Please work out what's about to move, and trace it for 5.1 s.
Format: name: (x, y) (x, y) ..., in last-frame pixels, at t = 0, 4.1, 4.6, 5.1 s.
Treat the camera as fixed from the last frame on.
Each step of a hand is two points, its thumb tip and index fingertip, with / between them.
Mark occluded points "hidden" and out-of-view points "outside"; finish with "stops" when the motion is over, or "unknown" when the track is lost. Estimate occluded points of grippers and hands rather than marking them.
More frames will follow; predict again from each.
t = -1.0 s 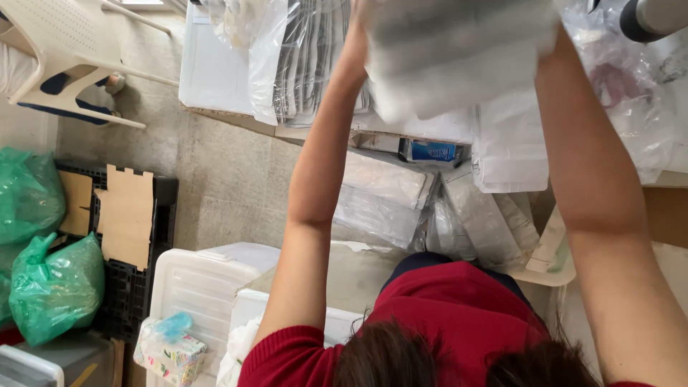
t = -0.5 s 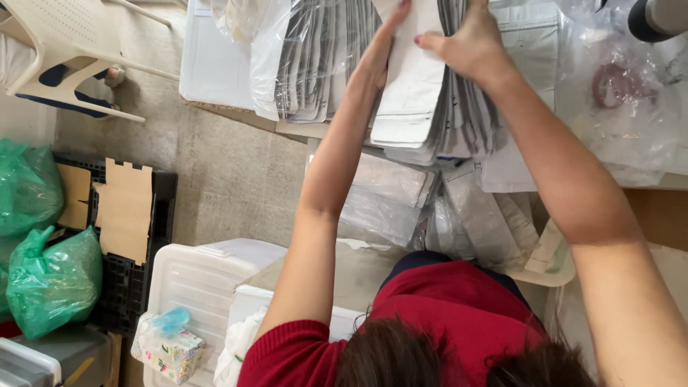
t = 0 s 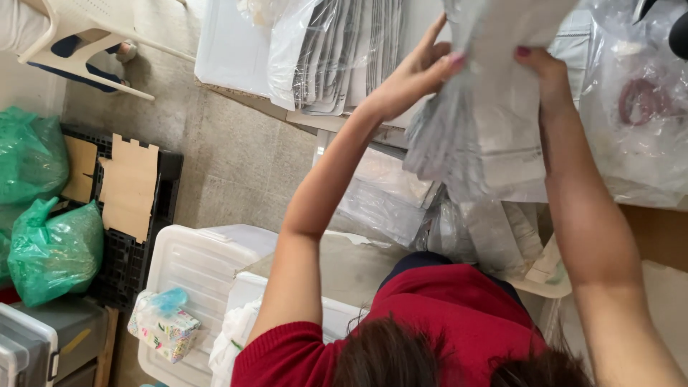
stack of white foil pouches: (492, 97) (424, 139) (413, 137) (415, 135)
clear plastic bag of pouches: (333, 54) (339, 39) (342, 33) (346, 26)
left hand: (458, 64)/(439, 15) (392, 37)/(398, 37) unknown
right hand: (517, 54)/(514, 48) (412, 122)/(434, 93) (406, 123)/(423, 86) (414, 110)/(415, 88)

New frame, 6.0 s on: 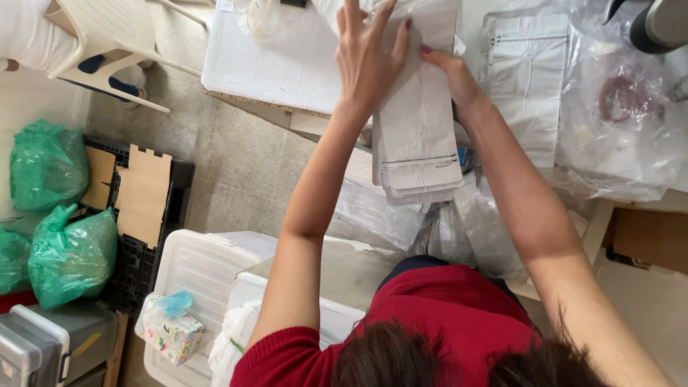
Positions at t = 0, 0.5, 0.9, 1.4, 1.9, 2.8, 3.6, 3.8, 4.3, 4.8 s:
stack of white foil pouches: (417, 108) (418, 103) (415, 91) (425, 78) (418, 57) (426, 60) (422, 35) (418, 11) (400, 25) (390, 33)
clear plastic bag of pouches: (333, 15) (377, 2) (384, 4) outside outside (381, 15) outside outside (390, 14) (384, 21)
left hand: (405, 17)/(396, 4) (401, 35)/(406, 34) (398, 40)/(400, 39) (405, 25)/(407, 26) (393, 27)/(395, 25) (387, 43)/(388, 35) (413, 22)/(412, 4) (371, 66)/(335, 43) (378, 77)/(348, 59) (332, 55)/(324, 39)
right hand: (422, 48)/(408, 48) (420, 47)/(406, 45) (413, 31)/(401, 29) (420, 20)/(410, 19) (452, 48)/(458, 22) (394, 131)/(395, 107) (398, 50)/outside (454, 22)/outside outside (352, 111)/(366, 94)

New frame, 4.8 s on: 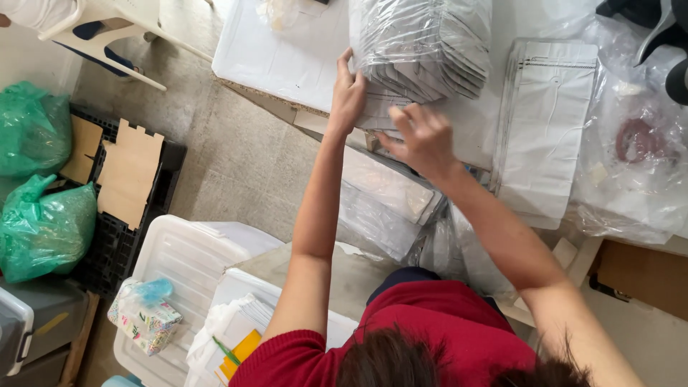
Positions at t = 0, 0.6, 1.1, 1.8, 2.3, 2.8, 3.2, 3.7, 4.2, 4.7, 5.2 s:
stack of white foil pouches: (425, 54) (444, 65) (464, 57) (456, 72) (479, 65) (490, 68) (487, 70) (508, 69) (526, 74) (527, 70) (524, 75)
clear plastic bag of pouches: (419, 41) (437, 55) (448, 46) (448, 61) (461, 57) (471, 55) (462, 54) (488, 52) (497, 51) (477, 49) (464, 55)
left hand: (362, 68)/(353, 49) (381, 69)/(376, 76) (405, 78)/(402, 87) (409, 104)/(375, 84) (396, 68)/(400, 55) (414, 70)/(421, 42) (421, 56)/(399, 25) (445, 30)/(450, 16) (462, 44)/(466, 24) (428, 55)/(432, 42) (416, 62)/(426, 53)
right hand: (378, 129)/(396, 115) (394, 95)/(387, 89) (420, 78)/(427, 50) (449, 110)/(463, 98) (451, 82)/(544, 43) (471, 79)/(547, 76) (455, 92)/(554, 66) (503, 78)/(573, 70) (462, 39)/(492, 19) (448, 31)/(478, 16) (416, 90)/(482, 30)

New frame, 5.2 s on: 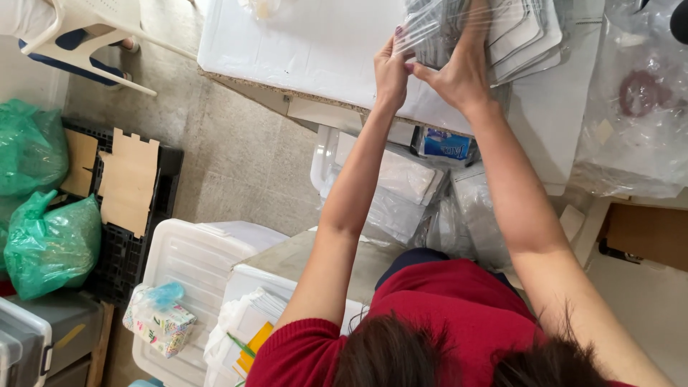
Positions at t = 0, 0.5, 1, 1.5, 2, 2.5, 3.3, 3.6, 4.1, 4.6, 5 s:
stack of white foil pouches: (521, 38) (528, 37) (519, 42) (519, 26) outside outside (463, 23) (475, 45) (485, 2) (492, 23) (492, 17)
clear plastic bag of pouches: (457, 24) (459, 24) (454, 30) (474, 21) outside outside (431, 13) (442, 20) outside (442, 12) (445, 9)
left hand: (407, 36)/(416, 26) (416, 50)/(420, 33) (406, 54)/(409, 38) (407, 98)/(417, 96) outside outside outside outside (471, 114)/(481, 54) (475, 53)/(473, 42) (502, 70)/(490, 73)
right hand: (409, 66)/outside (431, 24)/outside (450, 11)/outside (431, 58)/(458, 31) (422, 59)/(477, 22) (425, 96)/(443, 66) (448, 1)/outside outside (479, 88)/outside (430, 135)/(527, 104) (435, 112)/(495, 91)

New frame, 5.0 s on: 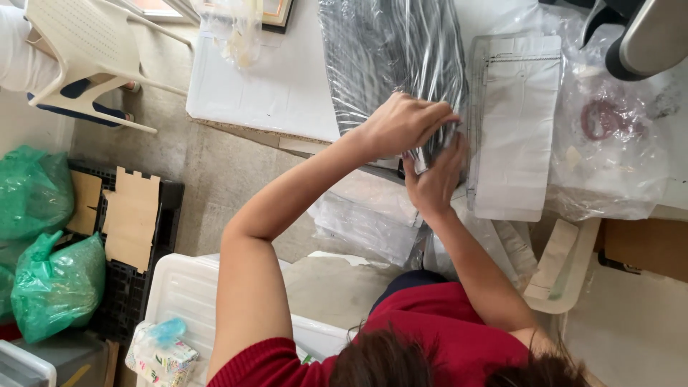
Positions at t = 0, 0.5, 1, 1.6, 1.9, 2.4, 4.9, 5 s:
clear plastic bag of pouches: (396, 65) (381, 71) (370, 72) (374, 75) (373, 81) (367, 90) stops
left hand: (450, 120)/(442, 121) (440, 140)/(451, 129) (422, 149)/(399, 89) (396, 138)/(401, 119) (400, 164)/(389, 120) (400, 179)/(363, 166) (337, 129)/(338, 150) (342, 132)/(339, 150)
right hand: (401, 153)/(456, 130) (433, 115)/(462, 87) (426, 110)/(433, 114) (391, 169)/(403, 175) (419, 154)/(429, 164) (381, 121)/(389, 130) unknown

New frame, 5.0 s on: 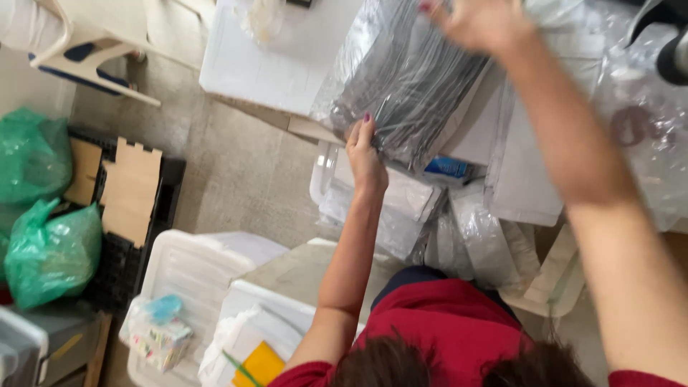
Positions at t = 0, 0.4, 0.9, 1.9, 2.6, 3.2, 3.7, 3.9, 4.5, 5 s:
clear plastic bag of pouches: (406, 77) (423, 68) (417, 87) (451, 89) (465, 90) (449, 89) (451, 98) (448, 86) (438, 71) (441, 67)
left hand: (371, 119)/(367, 138) (381, 136)/(390, 144) (352, 150)/(324, 138) (387, 159)/(386, 160) (393, 147)/(405, 148) (394, 168)/(398, 168) (468, 140)/(479, 103) (475, 125)/(489, 100) (475, 136)/(489, 119) (474, 129)/(490, 114)
right hand: (419, 8)/outside (391, 154)/(418, 114) (422, 151)/(421, 121) (402, 141)/(404, 121) (418, 166)/(429, 141) (409, 171)/(434, 166) (474, 166)/(495, 174) (484, 168)/(493, 179) (469, 152)/(480, 146) (451, 167)/(475, 173)

